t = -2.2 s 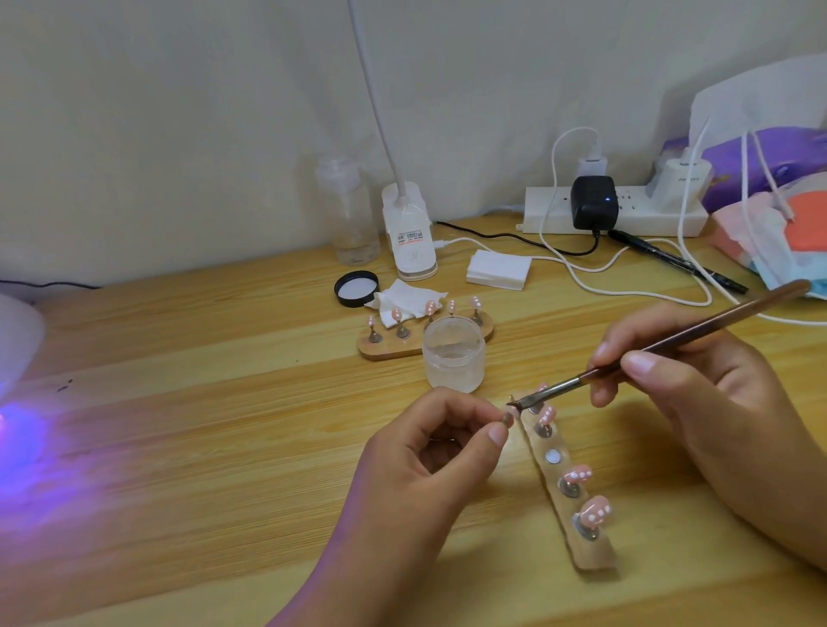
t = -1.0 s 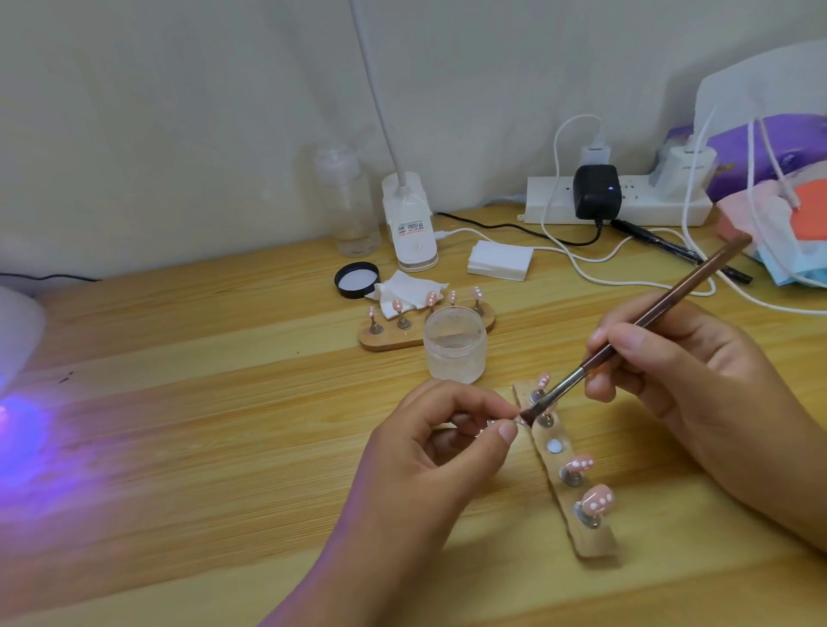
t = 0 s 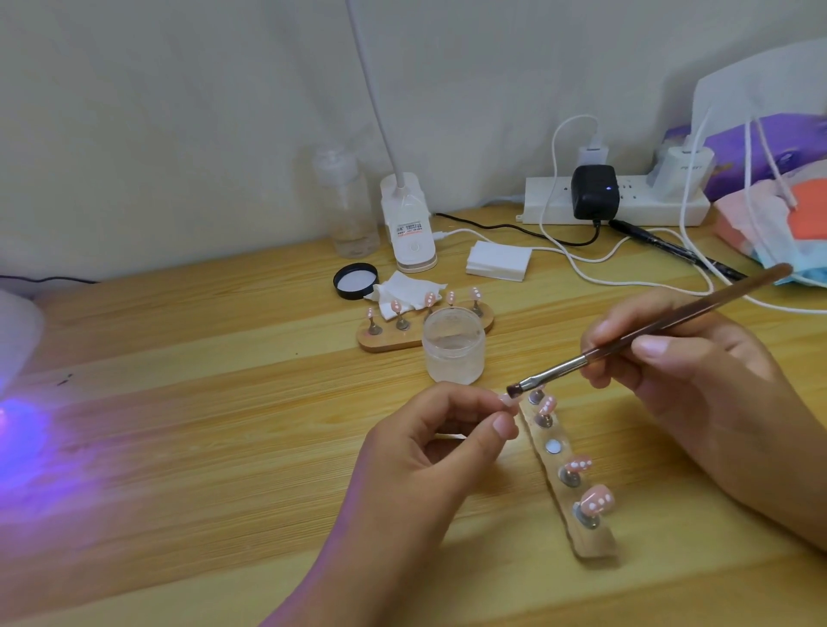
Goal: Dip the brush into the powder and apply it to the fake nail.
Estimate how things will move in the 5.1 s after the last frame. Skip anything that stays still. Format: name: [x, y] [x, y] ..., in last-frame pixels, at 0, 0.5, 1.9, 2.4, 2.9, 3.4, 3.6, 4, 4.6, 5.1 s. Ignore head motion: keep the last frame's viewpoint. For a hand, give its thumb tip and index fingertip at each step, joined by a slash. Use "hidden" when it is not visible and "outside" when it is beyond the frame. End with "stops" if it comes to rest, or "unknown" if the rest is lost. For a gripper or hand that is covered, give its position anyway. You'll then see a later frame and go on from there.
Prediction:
brown-handled nail brush: [650, 330] [652, 335] [646, 335] [645, 332] [631, 333] [639, 327] [647, 323] [639, 325] [639, 322] [652, 302]
pink dotted fake nail on metal stand: [508, 401] [510, 407] [522, 425] [523, 419] [521, 417] [519, 404] [518, 404] [516, 405] [519, 405] [513, 399]
left hand: [519, 426]/[522, 410] [517, 431]/[525, 422] [520, 435]/[531, 437] [523, 432]/[532, 432] [520, 434]/[527, 433] [522, 422]/[524, 413] [520, 423]/[525, 416] [520, 421]/[524, 414] [520, 430]/[525, 414] [535, 426]/[518, 410]
right hand: [639, 352]/[602, 343] [635, 356]/[595, 356] [614, 348]/[599, 361] [629, 334]/[616, 353] [614, 333]/[594, 352] [619, 329]/[600, 346] [630, 321]/[614, 339] [628, 324]/[611, 342] [606, 325]/[606, 338] [634, 291]/[625, 302]

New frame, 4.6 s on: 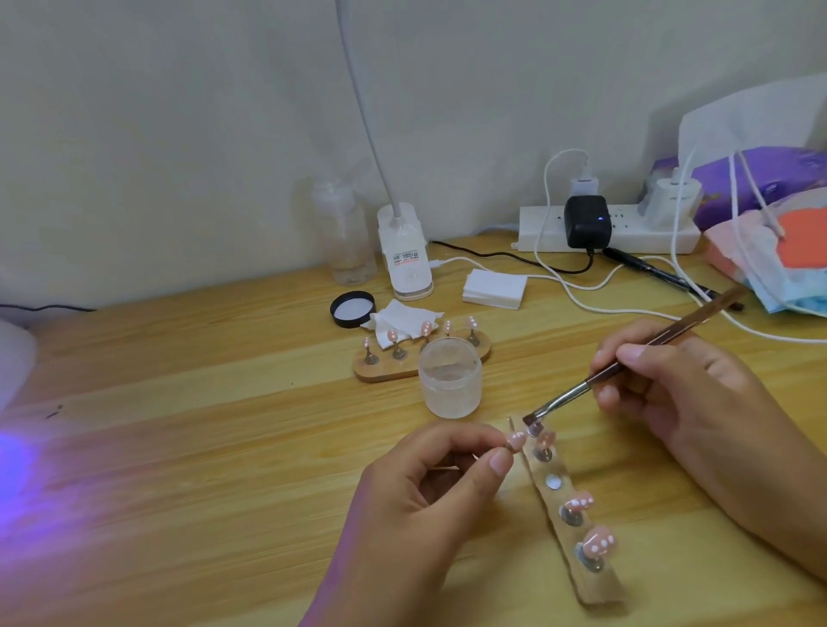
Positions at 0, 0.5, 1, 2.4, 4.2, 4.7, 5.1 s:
brown-handled nail brush: [634, 356] [647, 333] [643, 334] [641, 335] [594, 378] [617, 356] [620, 345]
pink dotted fake nail on metal stand: [516, 442] [508, 436] [559, 467] [548, 467] stops
pink dotted fake nail on metal stand: [576, 505] [576, 505] [576, 505] [569, 490] [407, 383] [387, 376] [392, 376]
left hand: [517, 468]/[522, 451] [533, 464]/[515, 446] [572, 487]/[566, 481] [589, 517]/[592, 496] [414, 394]/[423, 378] [407, 391]/[419, 382] [407, 394]/[419, 367]
right hand: [602, 358]/[602, 372] [629, 321]/[619, 334] [623, 321]/[618, 333] [638, 337]/[584, 338] [587, 379]/[550, 358] [640, 362]/[585, 351] [633, 358]/[576, 338]

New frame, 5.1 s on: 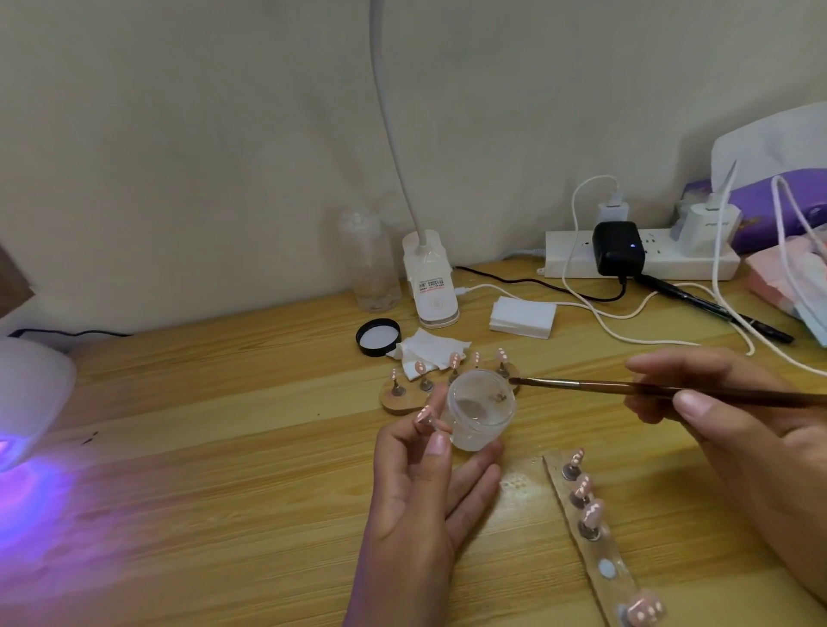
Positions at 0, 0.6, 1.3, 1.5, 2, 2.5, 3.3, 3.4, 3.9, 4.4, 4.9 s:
brown-handled nail brush: [669, 390] [681, 394] [684, 369] [673, 387] [668, 409] [699, 408] [684, 410] [681, 405] [679, 399] [675, 400] [673, 419]
pink dotted fake nail on metal stand: [425, 416] [429, 417] [520, 457] [535, 475] [537, 481] [536, 479] [537, 477] [541, 484] [538, 477] [530, 474] [540, 492]
left hand: [442, 437]/[453, 408] [445, 435]/[452, 409] [539, 520]/[526, 484] [553, 529]/[544, 493] [560, 533]/[555, 501] [558, 539]/[552, 510] [561, 524]/[553, 508] [572, 530]/[560, 504] [551, 520]/[558, 481] [548, 504]/[545, 496] [547, 516]/[543, 511]
right hand: [686, 407]/[618, 378] [691, 412]/[631, 393] [686, 379]/[674, 371] [669, 398]/[656, 384] [666, 427]/[648, 413] [691, 429]/[664, 413] [669, 426]/[654, 415] [662, 409]/[655, 410] [679, 400]/[669, 404] [673, 397]/[666, 402] [664, 426]/[662, 426]

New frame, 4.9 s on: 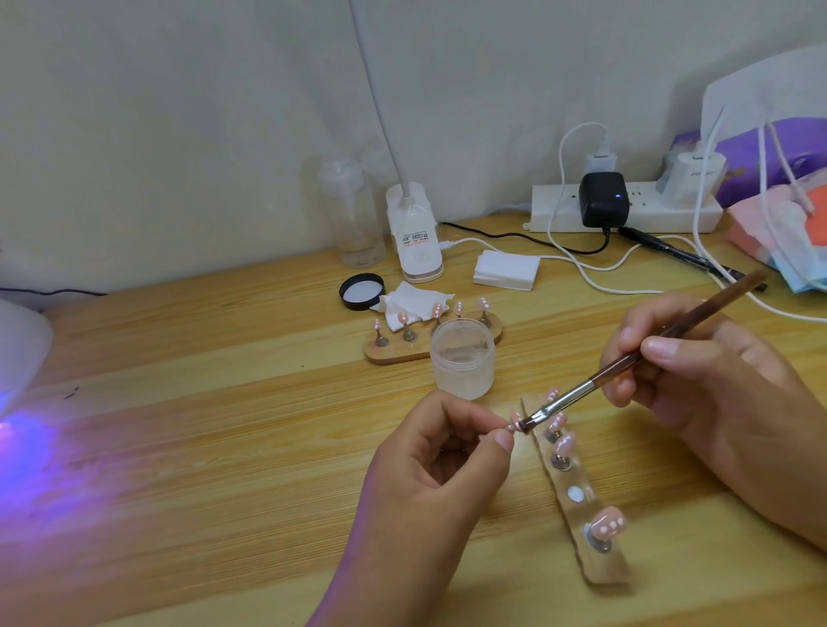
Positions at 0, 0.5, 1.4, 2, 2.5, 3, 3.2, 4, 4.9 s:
brown-handled nail brush: [643, 350] [644, 338] [636, 351] [637, 338] [644, 341] [668, 323] [666, 316] [649, 340] [641, 347]
pink dotted fake nail on metal stand: [514, 423] [520, 428] [521, 432] [518, 422] [515, 409] [515, 406] [514, 403] [522, 419] [533, 432]
left hand: [520, 444]/[517, 440] [524, 456]/[522, 446] [522, 454]/[520, 447] [525, 446]/[522, 439] [518, 432]/[534, 419] [512, 432]/[530, 408] [519, 431]/[528, 413] [527, 443]/[530, 430] [536, 449]/[541, 445]
right hand: [634, 358]/[633, 357] [639, 340]/[632, 344] [631, 350]/[623, 358] [630, 344]/[615, 344] [648, 344]/[636, 349] [650, 330]/[618, 321] [668, 342]/[624, 318] [659, 349]/[622, 341] [634, 349]/[629, 358]

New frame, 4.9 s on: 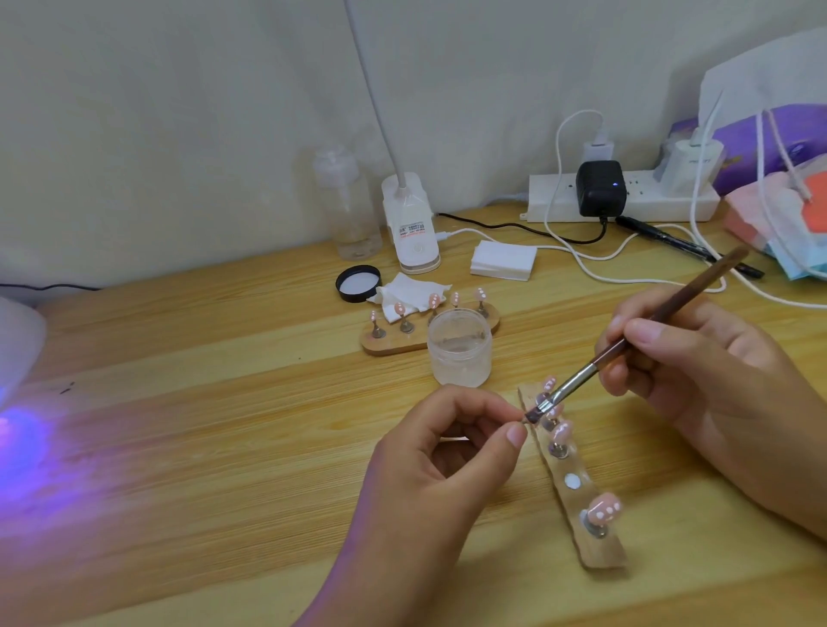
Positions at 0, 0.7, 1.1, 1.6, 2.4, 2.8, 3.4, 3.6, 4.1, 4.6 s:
brown-handled nail brush: [637, 334] [653, 326] [657, 323] [645, 334] [691, 315] [682, 338] [664, 320] [660, 318] [655, 312] [652, 310]
pink dotted fake nail on metal stand: [530, 419] [535, 416] [533, 415] [532, 417] [528, 413] [534, 421] [503, 401] [508, 412] [581, 464] [589, 470]
left hand: [533, 436]/[538, 432] [530, 436]/[536, 431] [530, 435]/[535, 426] [531, 433]/[535, 431] [530, 432]/[528, 422] [533, 440]/[530, 432] [523, 429]/[516, 397] [529, 440]/[523, 424] [607, 479]/[588, 462] [620, 535]/[628, 526]
right hand: [630, 336]/[625, 344] [634, 339]/[631, 338] [639, 324]/[639, 331] [630, 337]/[629, 345] [670, 335]/[652, 325] [667, 352]/[642, 353] [655, 318]/[662, 329] [665, 313]/[658, 322] [659, 305]/[650, 309] [659, 305]/[643, 309]

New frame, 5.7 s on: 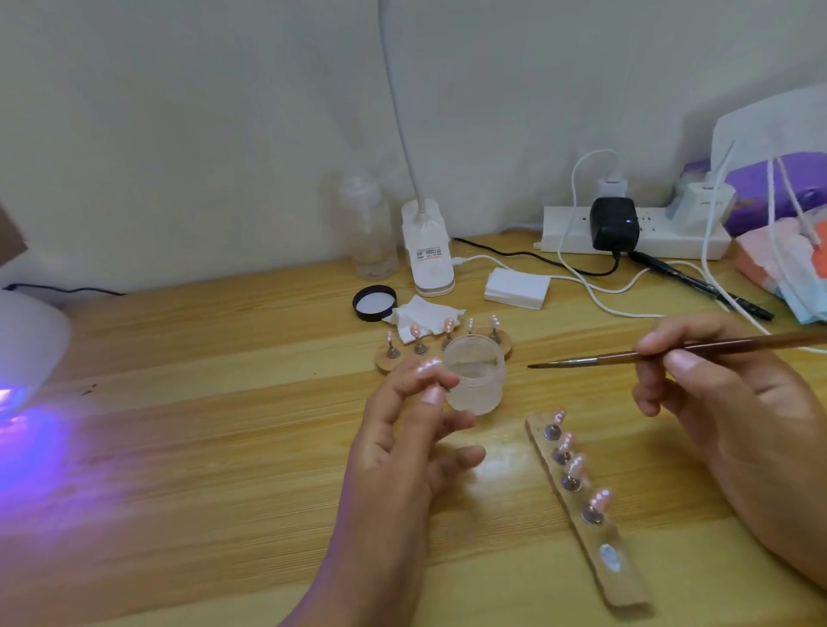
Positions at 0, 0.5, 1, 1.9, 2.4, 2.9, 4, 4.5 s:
brown-handled nail brush: [678, 352] [667, 375] [636, 412] [683, 380] [645, 405] [610, 414] [676, 383] [662, 337]
small translucent jar: [473, 375] [492, 374] [518, 391] [475, 372] [491, 376] [512, 384] [471, 371] [472, 375]
large pink dotted fake nail on metal stand: [429, 368] [457, 380] [474, 390] [442, 378] [453, 384] [466, 388] [436, 380] [405, 378]
left hand: [465, 384]/[460, 375] [466, 393]/[487, 396] [478, 412]/[506, 413] [444, 393]/[470, 391] [454, 401]/[483, 403] [466, 409]/[498, 416] [435, 404]/[459, 403] [427, 394]/[442, 384]
right hand: [665, 355]/[639, 348] [653, 383]/[617, 375] [603, 408]/[556, 406] [661, 384]/[620, 395] [621, 407]/[573, 403] [579, 418]/[546, 386] [661, 381]/[606, 380] [703, 325]/[625, 330]

